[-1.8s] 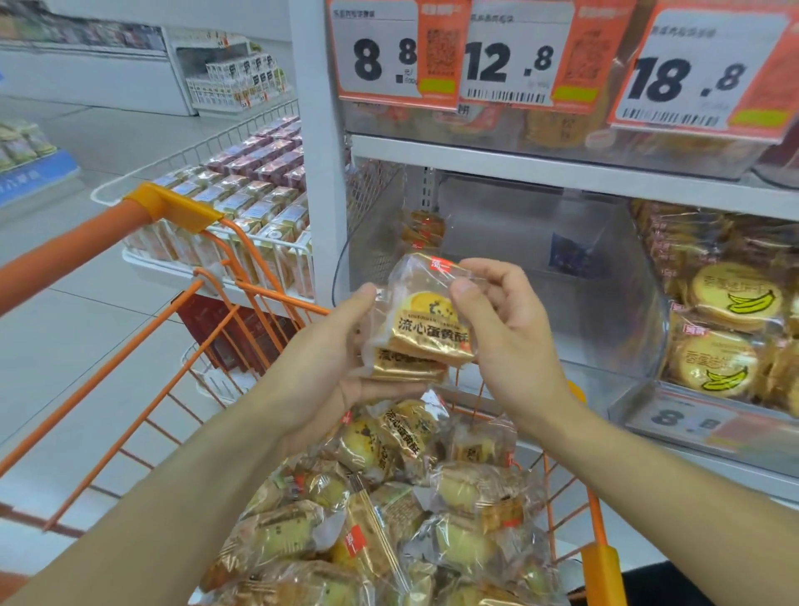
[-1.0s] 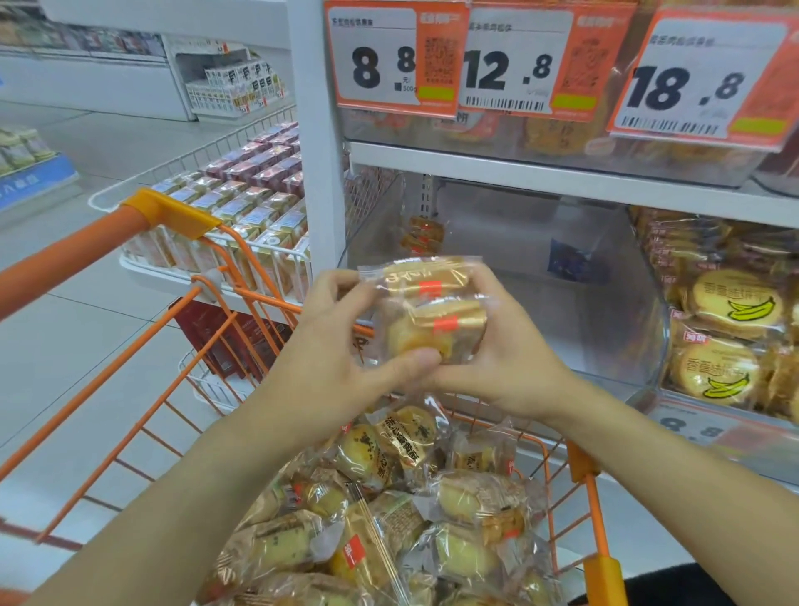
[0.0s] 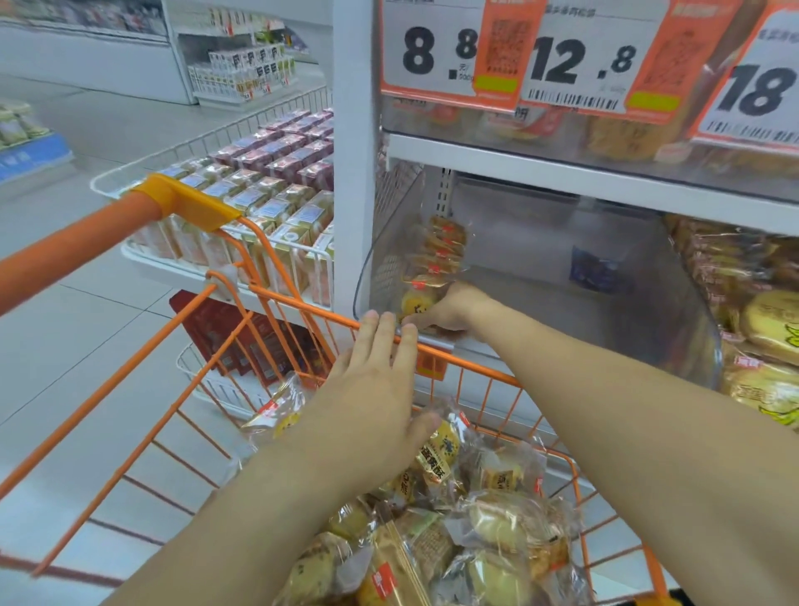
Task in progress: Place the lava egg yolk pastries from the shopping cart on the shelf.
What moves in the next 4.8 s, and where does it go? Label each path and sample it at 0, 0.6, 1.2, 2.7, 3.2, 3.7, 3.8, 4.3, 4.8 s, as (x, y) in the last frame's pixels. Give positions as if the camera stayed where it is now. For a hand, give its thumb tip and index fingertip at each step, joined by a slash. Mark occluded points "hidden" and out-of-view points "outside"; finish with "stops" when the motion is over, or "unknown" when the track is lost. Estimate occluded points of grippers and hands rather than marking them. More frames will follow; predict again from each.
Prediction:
wrapped egg yolk pastry: (441, 447) (441, 447) (433, 458) (481, 314) (493, 302) (454, 355) (470, 346) (459, 289) (424, 317)
wrapped egg yolk pastry: hidden hidden (381, 402) (416, 365) (418, 366) (415, 340) (431, 314) (437, 275) (429, 296)
left hand: (444, 399)/(414, 311) (431, 389)/(413, 313) (375, 397)/(351, 371) (387, 307)/(433, 352) (378, 311)/(422, 338) (459, 317)/(459, 315) (469, 312)/(462, 318) (420, 381)/(394, 306) (424, 381)/(395, 306)
right hand: (403, 322)/(426, 316) (438, 305)/(442, 304) (469, 444)/(409, 411) (499, 297)/(467, 289) (520, 277)/(482, 284) (447, 337)/(438, 284) (434, 397)/(435, 290) (431, 320)/(468, 274) (406, 323)/(447, 313)

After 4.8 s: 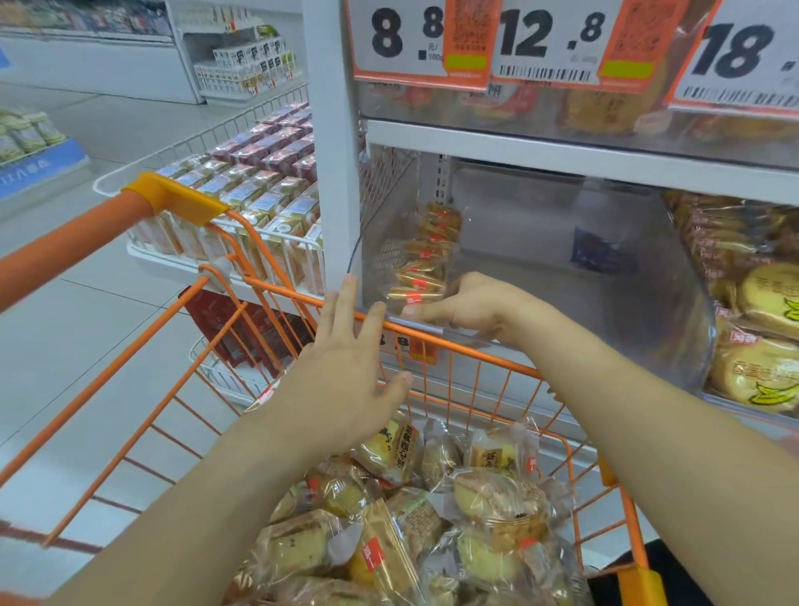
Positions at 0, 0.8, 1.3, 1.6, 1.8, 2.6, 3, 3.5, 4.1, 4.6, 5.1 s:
wrapped egg yolk pastry: (497, 504) (497, 504) (496, 505) (520, 467) (540, 416) (567, 335) (512, 361) (473, 346) (495, 276) (486, 254) (489, 249)
wrapped egg yolk pastry: (487, 555) (487, 555) (487, 555) (487, 555) (502, 554) (453, 395) (457, 370) (458, 319) (503, 243) (491, 231) (493, 226)
left hand: (412, 366)/(384, 293) (415, 351)/(407, 330) (468, 539)/(459, 474) (473, 560)/(459, 491) outside/(512, 515) (448, 372)/(457, 414) (460, 322)/(498, 340) (503, 368)/(475, 315) (473, 347)/(442, 279) (466, 365)/(438, 293) (467, 363)/(440, 290)
right hand: (397, 310)/(442, 299) (438, 292)/(454, 287) (512, 572)/(469, 472) (528, 441)/(502, 399) (549, 361)/(527, 357) (572, 284)/(523, 304) (507, 355)/(519, 300) (471, 413)/(463, 319) (478, 314)/(506, 254) (460, 275)/(492, 245) (481, 265)/(502, 254)

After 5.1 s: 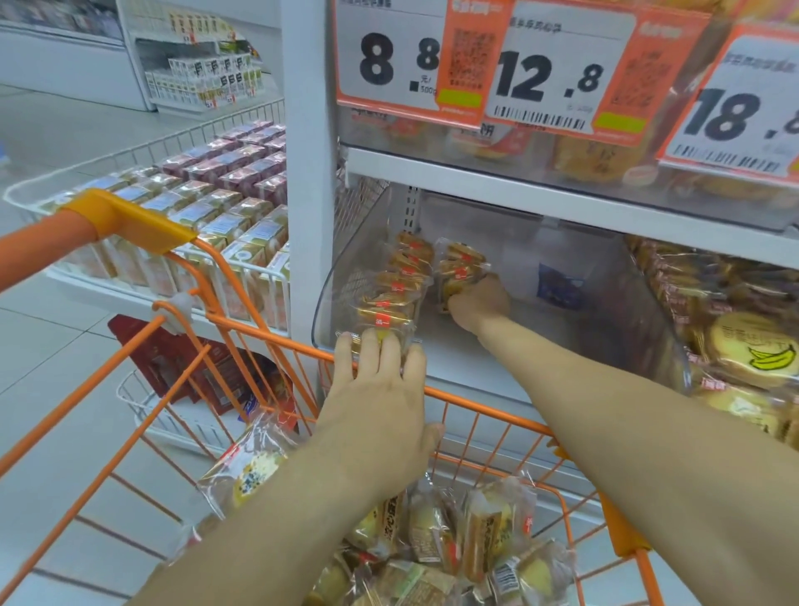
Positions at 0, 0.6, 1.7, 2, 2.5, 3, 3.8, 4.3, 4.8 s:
wrapped egg yolk pastry: (496, 524) (496, 524) (475, 519) (477, 457) (527, 345) (518, 334) (464, 374) (462, 349) (459, 295)
wrapped egg yolk pastry: (377, 522) (377, 522) (373, 513) (392, 502) (449, 381) (406, 375) (444, 403) (448, 328) (473, 284)
left hand: (447, 410)/(418, 329) (441, 399)/(414, 344) (364, 549)/(358, 443) (391, 552)/(392, 421) (435, 403)/(439, 330) (391, 334)/(415, 342) (473, 379)/(482, 384) (461, 368)/(459, 324) (441, 420)/(415, 340)
right hand: (453, 298)/(472, 287) (462, 282)/(470, 293) (484, 525)/(454, 501) (495, 425)/(473, 404) (550, 351)/(503, 319) (539, 353)/(521, 298) (461, 378)/(433, 351) (456, 425)/(450, 323) (450, 322)/(456, 307)

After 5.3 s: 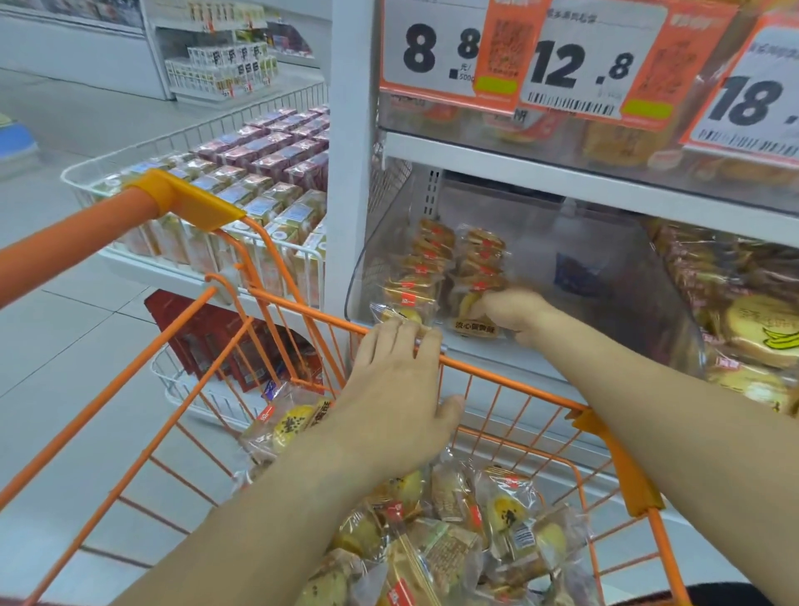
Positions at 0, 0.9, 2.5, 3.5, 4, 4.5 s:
wrapped egg yolk pastry: hidden hidden (455, 495) (524, 404) (534, 441) (502, 374)
wrapped egg yolk pastry: hidden hidden (345, 409) (390, 402) (427, 410) (433, 394)
left hand: (463, 385)/(442, 315) (466, 386)/(446, 318) (332, 378)/(356, 351) (445, 464)/(413, 414) (434, 369)/(423, 385) (436, 330)/(465, 376)
right hand: (471, 313)/(474, 309) (453, 336)/(474, 299) (491, 490)/(457, 424) (508, 349)/(498, 350) (502, 376)/(497, 367) (516, 315)/(488, 325)

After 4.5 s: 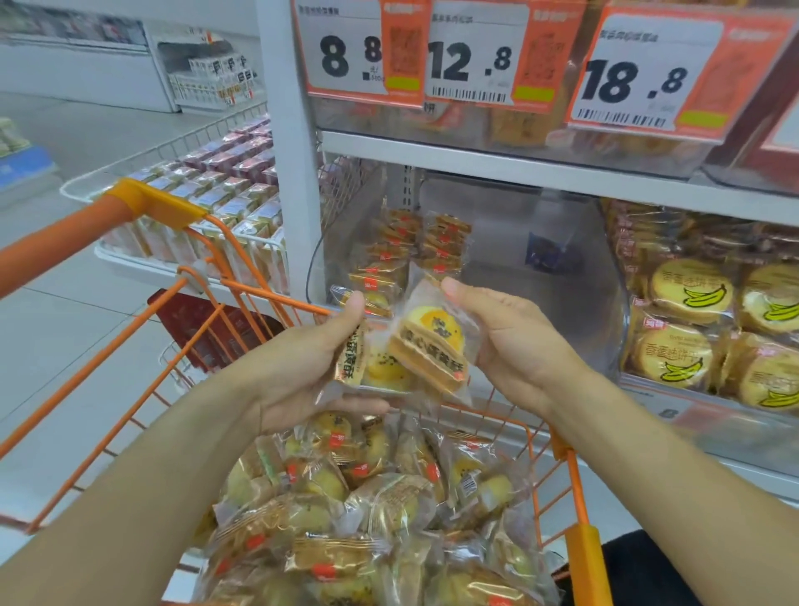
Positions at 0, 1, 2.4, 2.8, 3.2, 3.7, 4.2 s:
wrapped egg yolk pastry: (433, 340) (431, 300) (420, 313) (420, 313) (420, 313) hidden hidden
wrapped egg yolk pastry: (372, 360) (398, 281) (423, 289) (423, 289) (423, 289) hidden hidden
wrapped egg yolk pastry: (335, 571) (335, 571) (335, 571) (335, 571) (358, 552) (434, 309) (424, 310)
left hand: (370, 303)/(400, 343) (400, 288)/(402, 321) (364, 354)/(367, 337) unknown
right hand: (443, 287)/(428, 299) (425, 321)/(423, 275) (426, 265)/(432, 248) unknown

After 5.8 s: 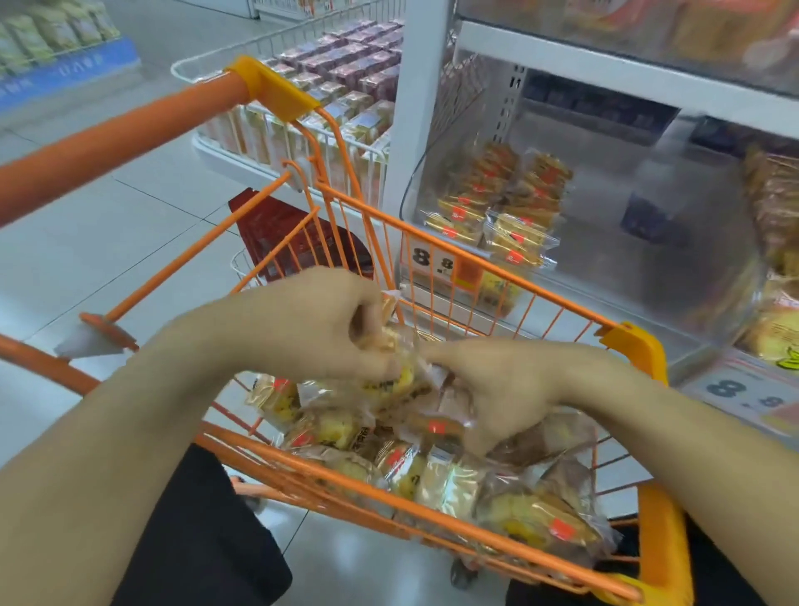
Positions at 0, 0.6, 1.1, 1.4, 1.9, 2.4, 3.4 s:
wrapped egg yolk pastry: (387, 372) (457, 269) (493, 201) (490, 245) (533, 248) (578, 234) (595, 191)
wrapped egg yolk pastry: (439, 412) (557, 274) (580, 236) (556, 234) (536, 272) (575, 269) (582, 210)
left hand: (409, 373)/(375, 352) (454, 251)/(454, 265) (498, 182)/(472, 207) (493, 198)/(510, 227) (580, 294)/(542, 239) (604, 307)/(588, 197) (558, 263)/(538, 252)
right hand: (467, 446)/(421, 383) (555, 231)/(537, 232) (619, 193)/(579, 206) (606, 185)/(595, 203) (558, 226)/(544, 220) (533, 309)/(570, 185) (554, 243)/(589, 195)

